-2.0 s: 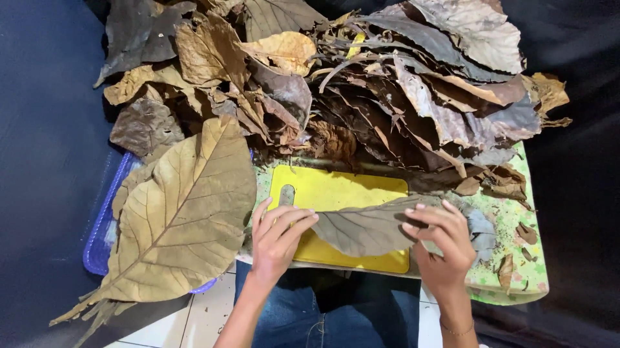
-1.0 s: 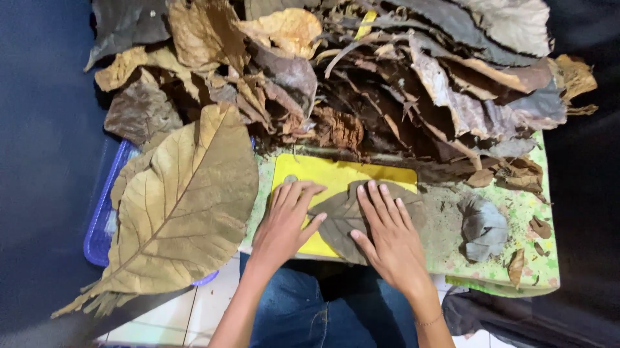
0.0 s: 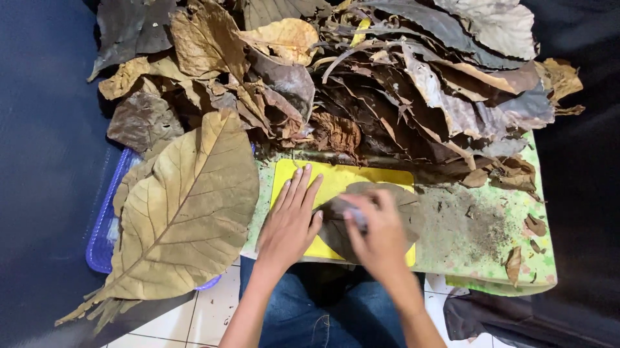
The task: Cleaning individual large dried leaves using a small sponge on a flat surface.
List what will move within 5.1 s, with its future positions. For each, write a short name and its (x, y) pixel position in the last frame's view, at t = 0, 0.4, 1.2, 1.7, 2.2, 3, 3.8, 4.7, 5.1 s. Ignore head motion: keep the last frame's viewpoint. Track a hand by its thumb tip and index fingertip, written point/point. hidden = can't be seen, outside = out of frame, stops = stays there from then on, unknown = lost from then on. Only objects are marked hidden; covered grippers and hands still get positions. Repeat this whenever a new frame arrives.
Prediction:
gray cloth sponge wad: (353, 216) (341, 206) (355, 205) (358, 197) (336, 208) (351, 224) (373, 239) (370, 216) (346, 216)
left hand: (320, 211)/(320, 177) (317, 211)/(317, 175) (316, 212)/(316, 177) (316, 210)/(313, 174) (315, 212)/(307, 172) (316, 213)/(314, 172) (320, 213)/(322, 176) (318, 211)/(318, 176) (317, 212)/(317, 176)
right hand: (347, 217)/(340, 197) (338, 210)/(334, 195) (353, 206)/(346, 189) (363, 198)/(355, 184) (343, 210)/(334, 194) (347, 229)/(340, 211) (361, 241)/(354, 227) (366, 219)/(360, 206) (348, 217)/(339, 204)

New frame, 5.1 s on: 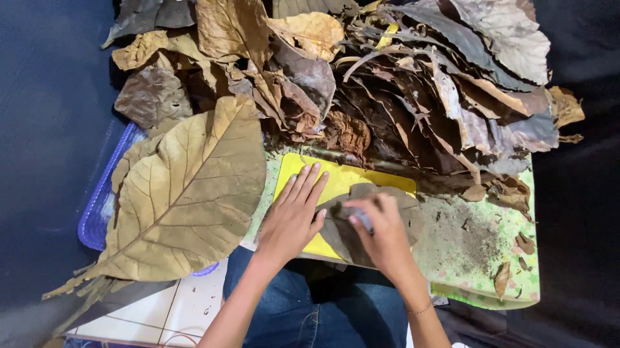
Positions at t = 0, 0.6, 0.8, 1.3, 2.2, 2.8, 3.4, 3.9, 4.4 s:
smooth oval gray-brown leaf: (368, 222) (368, 222) (368, 222) (368, 222) (353, 212) (130, 194) (160, 201) (176, 192) (220, 214)
gray cloth sponge wad: (359, 217) (388, 208) (436, 209) (470, 221) (480, 233) stops
left hand: (323, 210)/(326, 174) (323, 211)/(325, 175) (323, 211)/(326, 175) (330, 210)/(330, 174) (287, 222)/(286, 210) (103, 220)/(35, 207) (154, 216)/(133, 179) (171, 212)/(134, 174) (331, 119)/(320, 69)
right hand: (353, 218)/(346, 204) (380, 211)/(381, 196) (431, 206)/(433, 196) (462, 216)/(469, 205) (405, 194)/(412, 189) (165, 152)/(154, 135) (160, 202)/(146, 164) (191, 204)/(177, 153) (547, 174)/(522, 188)

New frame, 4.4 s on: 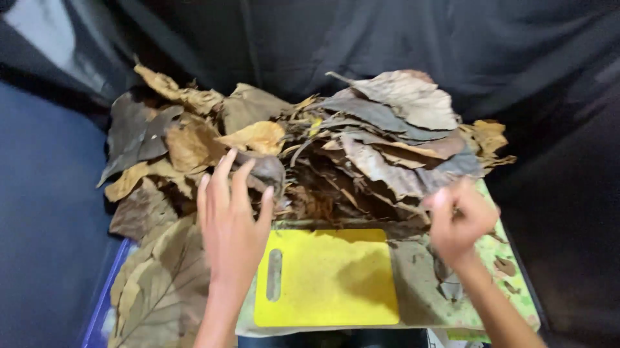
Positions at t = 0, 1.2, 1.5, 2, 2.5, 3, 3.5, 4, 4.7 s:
ragged gray and tan leaf: (407, 97) (424, 92) (444, 70) (400, 200) (333, 235) (318, 241) (314, 247) (307, 242) (307, 242)
gray cloth sponge wad: (447, 276) (447, 276) (447, 276) (447, 276) (447, 276) (425, 244) (365, 272) (355, 262) (362, 251)
left hand: (267, 191)/(248, 162) (345, 79)/(349, 79) (336, 66)/(341, 67) (283, 222)/(283, 214) (285, 261)/(280, 251) (287, 273)/(284, 275) (294, 277)/(289, 275) (301, 278)/(287, 242) (301, 281)/(292, 244)
right hand: (442, 192)/(431, 208) (460, 118)/(464, 105) (480, 100)/(484, 92) (457, 218)/(465, 210) (387, 243)/(391, 239) (418, 252)/(425, 228) (359, 272)/(354, 250) (352, 266)/(348, 248) (360, 256)/(353, 240)

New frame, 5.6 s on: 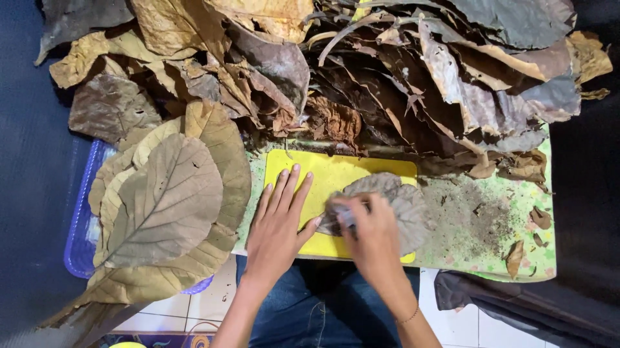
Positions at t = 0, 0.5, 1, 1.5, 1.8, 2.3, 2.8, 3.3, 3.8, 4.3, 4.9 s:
gray cloth sponge wad: (345, 215) (365, 218) (416, 214) (405, 209) (340, 224) (336, 215) (334, 220) (368, 215) (373, 226) (411, 226) (460, 223)
left hand: (319, 217)/(312, 175) (319, 219)/(306, 174) (317, 218)/(305, 174) (317, 219)/(306, 176) (318, 221)/(307, 176) (320, 219)/(312, 178) (317, 224)/(307, 178) (319, 222)/(305, 178) (319, 223)/(306, 179) (321, 222)/(307, 178) (325, 231)/(320, 189)
right hand: (342, 220)/(335, 201) (357, 221)/(356, 201) (408, 208)/(416, 199) (398, 210)/(404, 198) (337, 234)/(330, 213) (336, 221)/(329, 203) (333, 223)/(324, 207) (361, 219)/(359, 201) (365, 226)/(367, 209) (401, 218)/(408, 208) (441, 210)/(455, 194)

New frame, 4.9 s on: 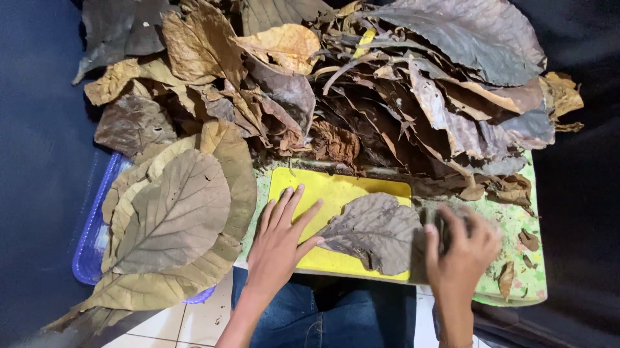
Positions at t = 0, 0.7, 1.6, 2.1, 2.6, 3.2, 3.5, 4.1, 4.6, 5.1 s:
ragged gray and tan leaf: (374, 231) (381, 228) (372, 216) stops
gray cloth sponge wad: (446, 234) (462, 232) (462, 232) (457, 230) (414, 235) (406, 210) (338, 225) (347, 225) (361, 226) (384, 205)
left hand: (323, 239)/(319, 199) (309, 228)/(315, 221) (326, 219)/(318, 210) (326, 216)/(314, 175) (327, 215)/(314, 175) (327, 216)/(315, 175) (322, 219)/(316, 176) stops
right hand: (431, 224)/(443, 210) (421, 238)/(425, 238) (362, 240)/(364, 224) (433, 232)/(456, 210) (402, 235)/(408, 213) (401, 214)/(400, 191) (340, 236)/(334, 213) (347, 229)/(344, 216) (356, 227)/(354, 213) (377, 206)/(381, 193)

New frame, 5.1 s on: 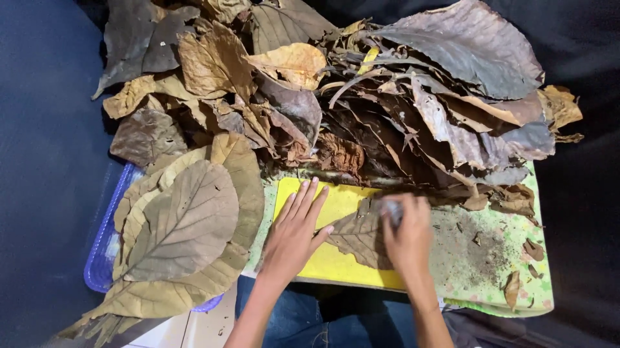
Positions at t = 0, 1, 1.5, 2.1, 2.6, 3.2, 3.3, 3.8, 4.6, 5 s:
gray cloth sponge wad: (391, 212) (397, 237) (380, 234) (411, 216) (429, 218) (393, 242) (377, 254) (400, 223) (472, 228) (481, 242)
right hand: (384, 215)/(388, 202) (390, 237)/(392, 221) (375, 238)/(370, 222) (401, 213)/(406, 201) (419, 215)/(426, 205) (385, 241)/(386, 227) (369, 256)/(364, 240) (390, 217)/(390, 208) (462, 223)/(474, 215) (404, 224)/(417, 205)

